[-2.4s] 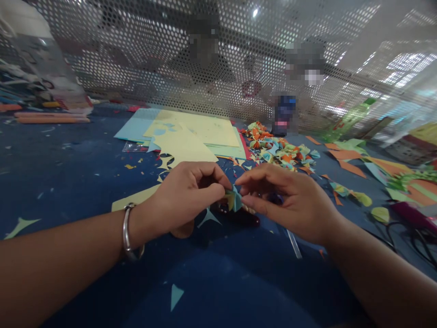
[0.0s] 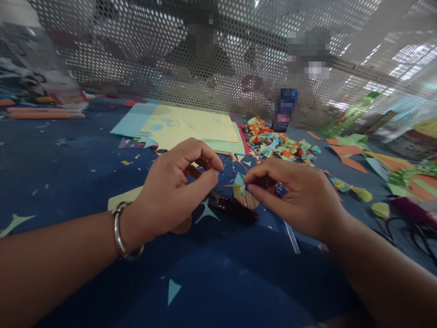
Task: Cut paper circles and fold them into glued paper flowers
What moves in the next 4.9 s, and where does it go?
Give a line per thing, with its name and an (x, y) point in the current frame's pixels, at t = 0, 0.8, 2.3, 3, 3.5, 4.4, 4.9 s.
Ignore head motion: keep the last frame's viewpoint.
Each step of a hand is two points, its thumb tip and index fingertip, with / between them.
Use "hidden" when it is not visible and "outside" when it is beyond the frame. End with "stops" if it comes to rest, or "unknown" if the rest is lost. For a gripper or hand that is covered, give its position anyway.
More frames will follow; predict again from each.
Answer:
blue and yellow paper flower: (239, 185) (240, 185) (236, 193) (237, 197) (235, 189) (234, 177) (236, 178)
left hand: (218, 171)/(220, 171) (224, 190)/(232, 184) (225, 198)/(231, 198) (223, 200)/(228, 202) (221, 194)/(225, 197) (222, 182)/(223, 184) (220, 185)/(225, 188)
right hand: (253, 186)/(249, 192) (255, 185)/(250, 190) (247, 195)/(243, 199) (248, 195)/(242, 199) (244, 194)/(240, 187) (243, 186)/(242, 182) (243, 186)/(243, 187)

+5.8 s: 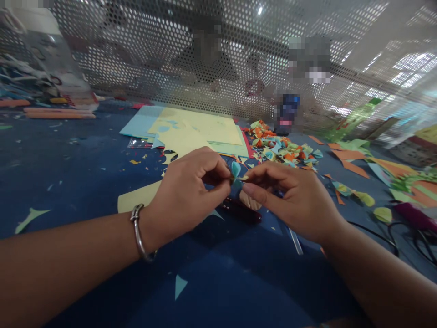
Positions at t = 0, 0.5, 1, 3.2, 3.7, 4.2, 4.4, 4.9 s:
small yellow paper sheet: (140, 199) (140, 199) (140, 199) (140, 199) (140, 199) (140, 199) (140, 199) (146, 209)
dark red thread snips: (240, 211) (240, 211) (240, 211) (240, 211) (240, 211) (240, 211) (240, 211) (229, 207)
left hand: (223, 181)/(226, 185) (233, 183)/(232, 183) (245, 275)/(244, 284) outside outside (184, 188)/(177, 192) (169, 197)/(167, 190) (171, 199)/(151, 187)
right hand: (245, 188)/(245, 185) (251, 186)/(251, 192) (298, 151)/(300, 158) (271, 176)/(275, 178) (295, 193)/(295, 195) (290, 183)/(288, 183) (271, 195)/(269, 196) (249, 216)/(246, 212)

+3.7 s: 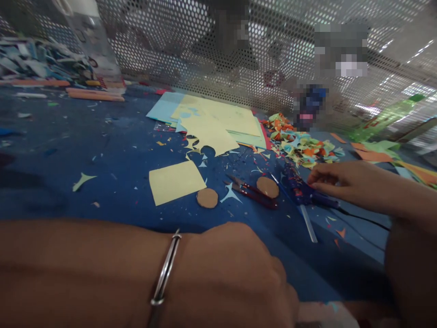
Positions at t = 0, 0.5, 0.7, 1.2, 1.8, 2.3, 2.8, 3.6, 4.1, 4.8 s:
small yellow paper sheet: (176, 182) (176, 182) (176, 182) (178, 181) (173, 178) (225, 191) (232, 216) (240, 181) (232, 190) (225, 174)
dark red thread snips: (253, 192) (253, 192) (253, 192) (250, 190) (255, 194) (259, 194) (257, 197) (272, 168) (260, 175) (265, 177)
left hand: (260, 309)/(257, 311) (209, 168)/(201, 172) (195, 175)/(191, 170) (196, 177)/(177, 165) (196, 178)/(185, 175) (240, 192)/(239, 184) (243, 213)/(242, 216) (251, 181)/(248, 177) (253, 185)/(245, 183) (246, 169)/(240, 175)
right hand: (314, 185)/(313, 187) (312, 174)/(308, 175) (292, 182)/(288, 184) (267, 200)/(264, 198) (272, 204)/(265, 203) (272, 205)/(265, 204) (268, 205)/(262, 206) (273, 175)/(263, 166) (267, 179)/(261, 193) (271, 182)/(274, 198)

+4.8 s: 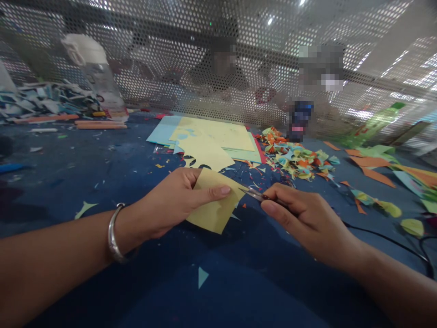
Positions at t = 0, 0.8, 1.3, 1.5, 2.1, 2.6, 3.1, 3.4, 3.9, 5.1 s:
small yellow paper sheet: (214, 201) (218, 206) (217, 211) (216, 215) (217, 221) (220, 227) (221, 234) (222, 238) (223, 243) (226, 260)
dark red thread snips: (258, 196) (259, 196) (257, 198) (256, 199) (254, 200) (254, 202) (254, 205) (254, 206) (252, 207) (249, 215)
left hand: (237, 192)/(234, 196) (239, 193)/(238, 198) (239, 199)/(237, 203) (240, 200)/(238, 204) (243, 206)/(241, 211) (245, 210)/(243, 216) (248, 215)/(250, 221) (251, 219)/(252, 224) (252, 224)/(251, 230) (255, 244)/(246, 248)
right hand: (262, 202)/(269, 216) (263, 201)/(273, 221) (262, 204)/(276, 224) (261, 204)/(274, 223) (258, 206)/(274, 225) (259, 209)/(276, 229) (258, 211)/(275, 229) (258, 212)/(273, 231) (257, 214)/(275, 232) (253, 220)/(265, 236)

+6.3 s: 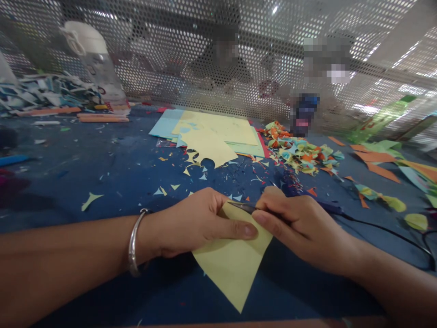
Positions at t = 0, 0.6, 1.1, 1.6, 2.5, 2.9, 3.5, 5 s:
small yellow paper sheet: (233, 255) (232, 253) (187, 199) hidden hidden hidden hidden (173, 193)
dark red thread snips: (249, 209) (247, 208) (269, 182) (266, 182) (253, 205) (258, 209) (258, 209) hidden
thin yellow paper strip: hidden hidden (244, 212) (243, 211) (259, 186) (254, 193) (258, 191) (247, 205)
left hand: (265, 243)/(251, 243) (266, 248)/(253, 243) (202, 189)/(210, 184) (228, 197)/(226, 202) (237, 179)/(235, 183) (236, 185)/(237, 189) (236, 184)/(237, 186) (245, 212)/(240, 208)
right hand: (254, 213)/(266, 229) (251, 211)/(264, 228) (268, 186)/(280, 204) (263, 186)/(277, 200) (259, 203)/(264, 197) (270, 198)/(265, 200) (267, 200)/(263, 198) (255, 210)/(249, 217)

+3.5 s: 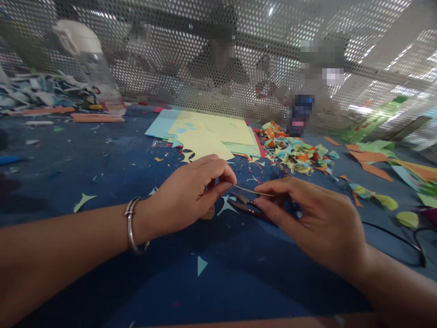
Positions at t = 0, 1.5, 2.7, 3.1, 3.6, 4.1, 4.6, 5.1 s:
thin yellow paper strip: (251, 190) (240, 205) (241, 219) (243, 216) (240, 205) (241, 203) (240, 206) (242, 210)
left hand: (230, 183)/(231, 186) (239, 212)/(234, 208) (245, 220)/(239, 210) (247, 227)/(240, 210) (243, 220)/(234, 206) (242, 217)/(233, 207) (242, 219)/(234, 207) (242, 222)/(236, 211)
right hand: (261, 200)/(256, 198) (249, 210)/(242, 216) (249, 217)/(255, 223) (250, 217)/(255, 224) (245, 210)/(248, 207) (241, 207)/(244, 204) (241, 206)/(243, 208) (246, 203)/(251, 211)

